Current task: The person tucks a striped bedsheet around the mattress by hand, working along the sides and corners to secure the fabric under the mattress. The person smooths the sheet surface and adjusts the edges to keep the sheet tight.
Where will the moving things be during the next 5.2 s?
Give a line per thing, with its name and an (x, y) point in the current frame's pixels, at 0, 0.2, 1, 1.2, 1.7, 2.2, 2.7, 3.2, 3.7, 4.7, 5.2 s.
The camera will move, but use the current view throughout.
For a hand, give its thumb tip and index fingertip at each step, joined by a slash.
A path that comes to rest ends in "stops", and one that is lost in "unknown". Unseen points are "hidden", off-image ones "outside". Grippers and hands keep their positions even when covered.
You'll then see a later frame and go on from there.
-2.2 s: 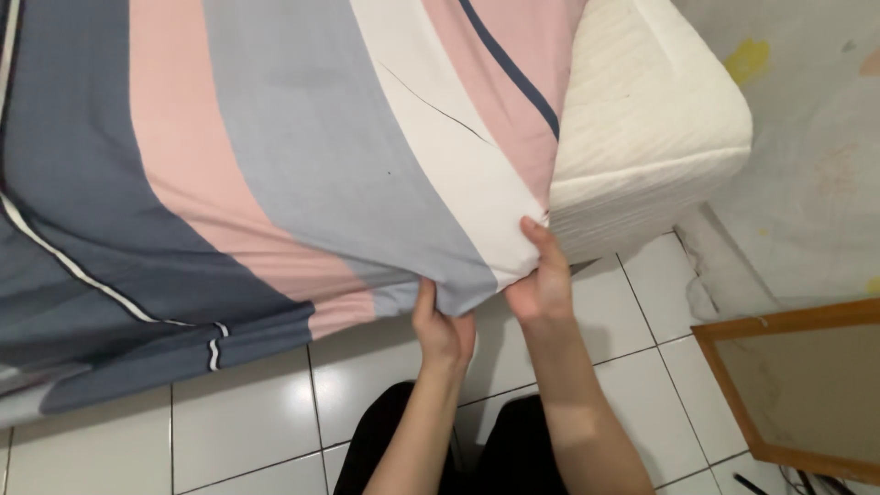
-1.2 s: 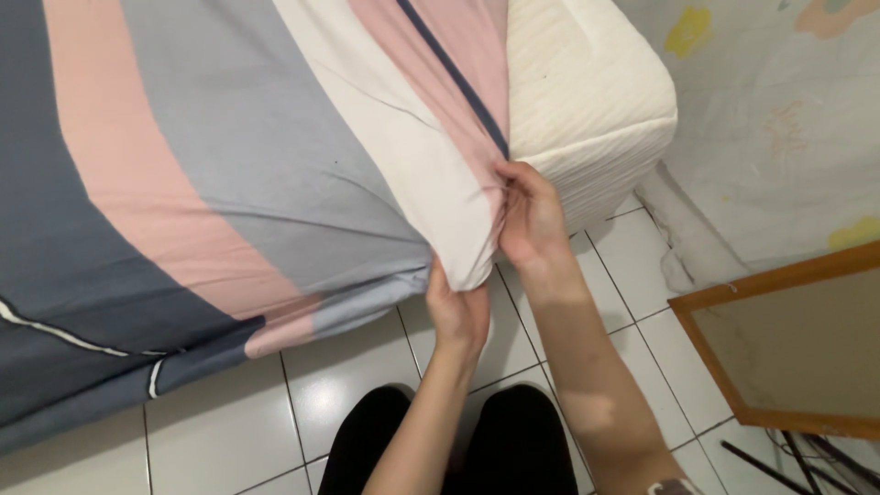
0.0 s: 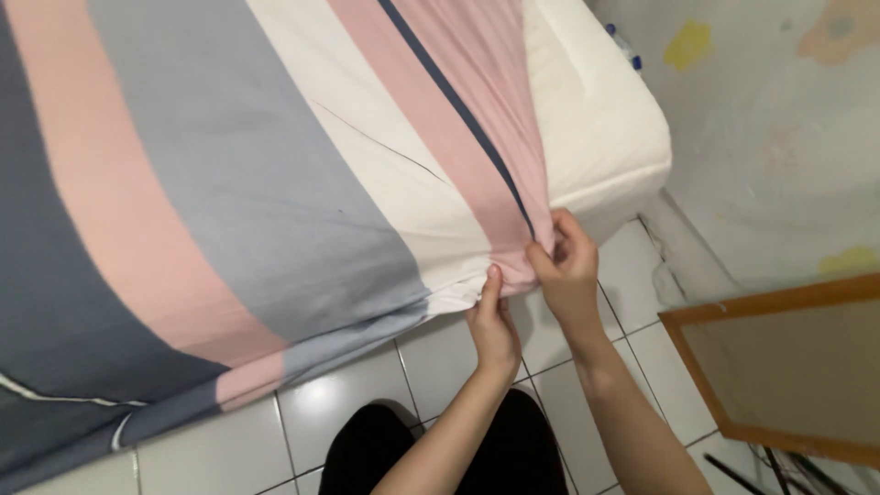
striped pink, grey and navy bedsheet: (261, 193) (258, 211) (138, 183) (117, 176) (154, 163) (177, 129) (213, 166) (251, 177) (275, 194) (305, 194) (307, 162)
left hand: (490, 273)/(497, 264) (500, 306)/(522, 308) (379, 238)/(390, 232) (362, 236)/(368, 222) (347, 257)/(331, 231) (424, 165)/(430, 139) (471, 197)/(474, 174) (495, 216)/(484, 199) (487, 229)/(504, 200) (469, 237)/(474, 214) (464, 263)/(467, 232)
right hand: (528, 247)/(529, 226) (531, 270)/(533, 253) (377, 225)/(385, 176) (350, 172)/(364, 130) (460, 86)/(436, 74) (479, 121)/(482, 85) (508, 164)/(483, 167) (538, 177)/(514, 177) (536, 151)/(512, 153) (530, 202)/(513, 196) (528, 221)/(509, 215)

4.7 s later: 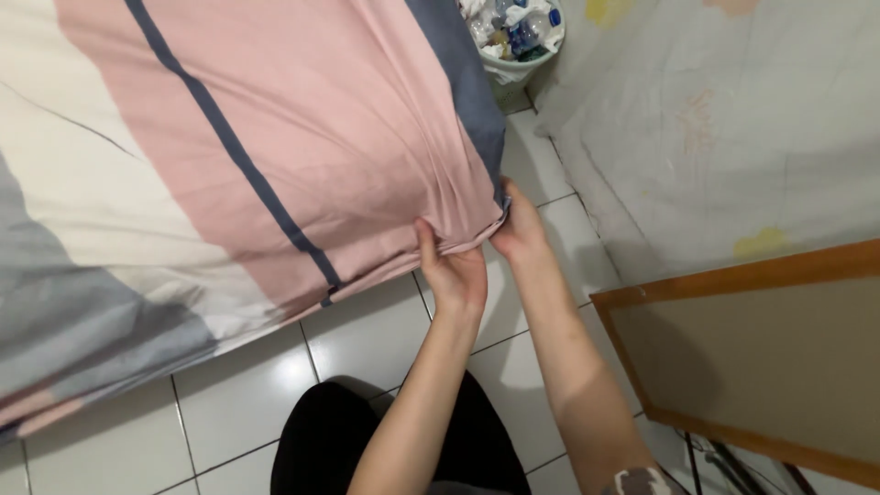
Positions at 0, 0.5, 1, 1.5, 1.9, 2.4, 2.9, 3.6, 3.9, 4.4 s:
striped pink, grey and navy bedsheet: (241, 179) (243, 143) (243, 133) (261, 166) (265, 173) (270, 187) (276, 180) (287, 187) (287, 187) (279, 210)
left hand: (420, 219)/(431, 192) (418, 247)/(426, 212) (433, 290)/(437, 262) (436, 294)/(430, 272) (419, 276)/(423, 260) (358, 298)/(367, 275) (341, 285)/(352, 261) (400, 283)/(410, 275) (370, 282)/(384, 257) (334, 271)/(358, 242)
right hand: (500, 176)/(482, 170) (501, 196)/(482, 190) (504, 242)/(480, 238) (500, 243)/(486, 239) (480, 250)/(466, 248) (456, 255)/(441, 247) (474, 245)/(460, 240) (491, 248)/(485, 243) (478, 251)/(443, 241) (494, 234)/(448, 210)

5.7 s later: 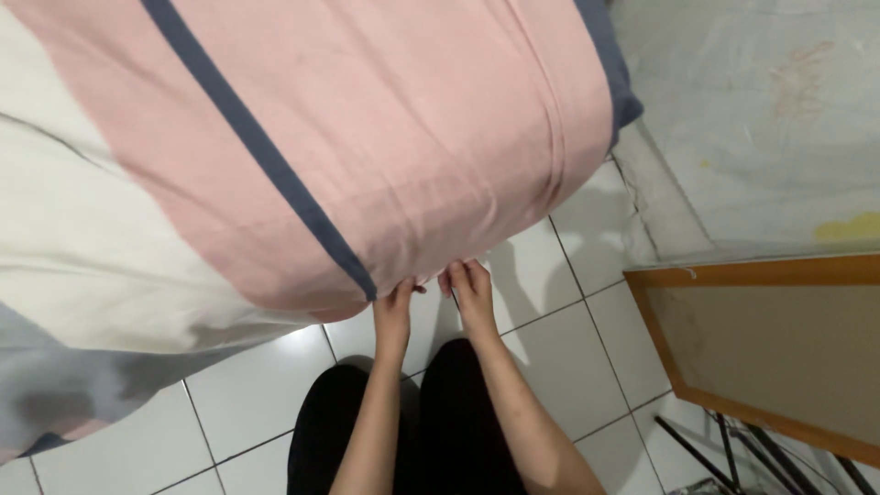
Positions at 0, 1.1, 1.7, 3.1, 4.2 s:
striped pink, grey and navy bedsheet: (289, 172) (379, 82) (370, 122) (296, 161) (246, 139)
left hand: (408, 282)/(414, 279) (590, 194)/(561, 179) (567, 204)/(586, 224) (437, 236)/(444, 255) (217, 298)/(237, 283)
right hand: (461, 261)/(449, 272) (660, 103)/(681, 92) (615, 158)/(630, 125) (477, 215)/(467, 225) (287, 290)/(287, 283)

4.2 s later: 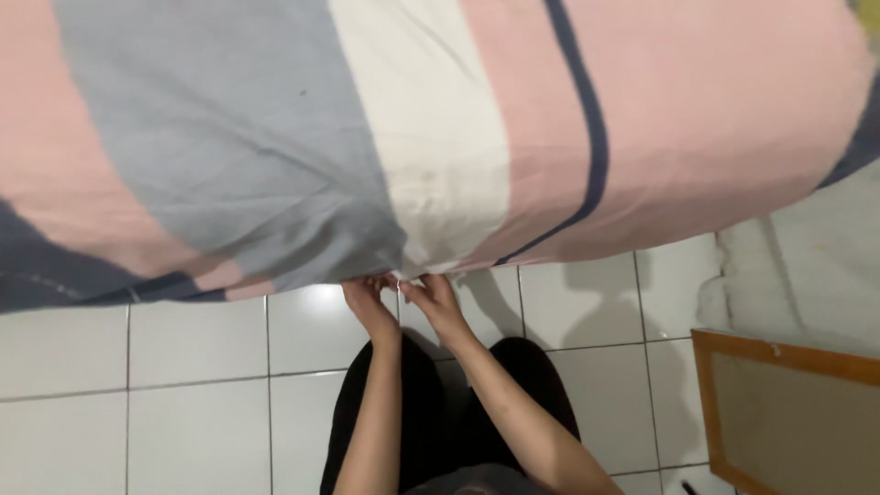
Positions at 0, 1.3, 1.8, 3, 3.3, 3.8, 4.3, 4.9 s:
striped pink, grey and navy bedsheet: (413, 138) (329, 149) (331, 152) (361, 146) (364, 145) (337, 156) (300, 160) (249, 168)
left hand: (349, 274)/(367, 264) (244, 289)/(296, 238) (221, 261)/(268, 204) (314, 258)/(351, 224) (311, 233)/(333, 199) (352, 246)/(380, 228) (221, 264)/(251, 270) (226, 273)/(237, 273)
right hand: (408, 281)/(407, 274) (406, 282)/(393, 242) (402, 264)/(386, 232) (429, 244)/(420, 207) (429, 241)/(421, 215) (415, 272)/(408, 244) (276, 277)/(271, 278) (293, 249)/(291, 262)

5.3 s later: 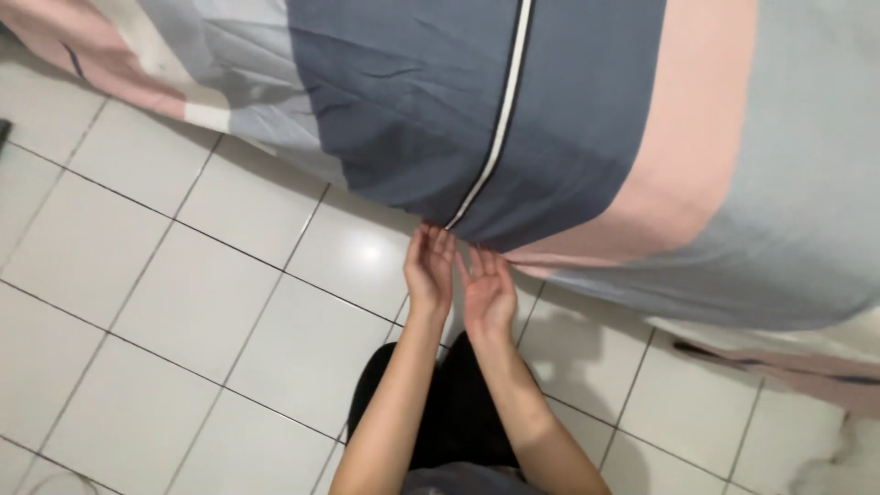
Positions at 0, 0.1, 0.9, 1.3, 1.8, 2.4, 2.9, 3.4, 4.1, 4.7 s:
striped pink, grey and navy bedsheet: (543, 144) (554, 145) (580, 171) (553, 172) (515, 153) (455, 145) (453, 138) (479, 140) (529, 166) (540, 187)
left hand: (419, 231)/(432, 222) (406, 227)/(432, 225) (428, 226)/(477, 204) (424, 216)/(446, 198) (372, 218)/(423, 204) (367, 215)/(415, 189) (370, 206)/(378, 206) (389, 224)/(397, 240) (414, 246)/(435, 233) (436, 264)/(485, 249)
right hand: (501, 259)/(489, 252) (501, 257)/(492, 250) (529, 284)/(530, 236) (541, 277)/(551, 218) (508, 281)/(499, 244) (486, 249)/(483, 226) (410, 234)/(399, 235) (433, 238)/(426, 249) (501, 296)/(503, 267) (535, 337)/(536, 289)

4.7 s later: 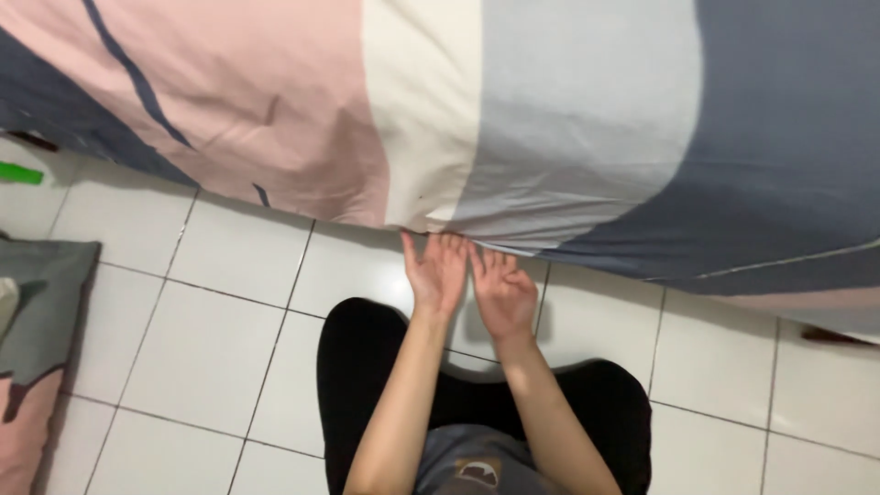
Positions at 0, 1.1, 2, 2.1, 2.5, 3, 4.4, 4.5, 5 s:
striped pink, grey and navy bedsheet: (481, 131) (472, 134) (457, 121) (456, 118) (438, 109) (434, 108) (450, 121) (450, 127) (468, 129)
left hand: (401, 231)/(449, 207) (382, 210)/(438, 182) (327, 183)/(340, 178) (324, 176)/(339, 169) (318, 197)/(329, 177) (289, 206)/(330, 173) (311, 202)/(322, 188) (335, 215)/(359, 196) (321, 195)/(376, 167)
right hand: (511, 277)/(505, 232) (514, 254)/(509, 214) (412, 226)/(402, 195) (404, 224)/(396, 188) (398, 228)/(395, 188) (410, 211)/(385, 175) (437, 238)/(438, 206) (442, 239)/(439, 204) (458, 235)/(457, 190)

